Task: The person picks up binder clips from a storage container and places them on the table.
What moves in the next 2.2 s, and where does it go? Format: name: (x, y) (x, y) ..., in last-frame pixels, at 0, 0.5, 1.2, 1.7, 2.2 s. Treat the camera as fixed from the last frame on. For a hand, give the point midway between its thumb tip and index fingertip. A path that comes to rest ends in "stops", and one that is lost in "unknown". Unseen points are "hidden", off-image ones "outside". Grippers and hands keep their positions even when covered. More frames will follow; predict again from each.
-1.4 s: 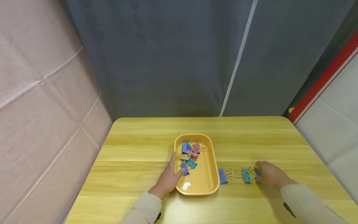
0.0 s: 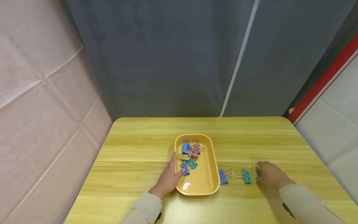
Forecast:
right hand: (260, 173) (257, 170) (244, 158) (227, 152) (212, 150)

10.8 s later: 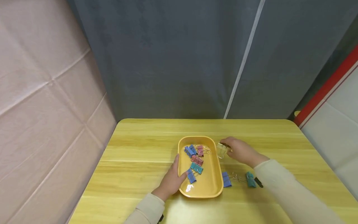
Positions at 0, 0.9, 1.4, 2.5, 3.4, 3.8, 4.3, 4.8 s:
yellow binder clip: hidden (251, 152) (259, 157) (275, 168) (280, 174) stops

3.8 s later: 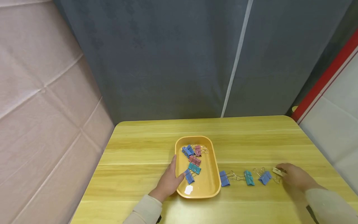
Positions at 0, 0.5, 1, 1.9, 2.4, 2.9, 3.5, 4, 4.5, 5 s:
right hand: (282, 173) (281, 173) (281, 173) (283, 172) (284, 169) (273, 161) (253, 156) (235, 157) (218, 160) (203, 166)

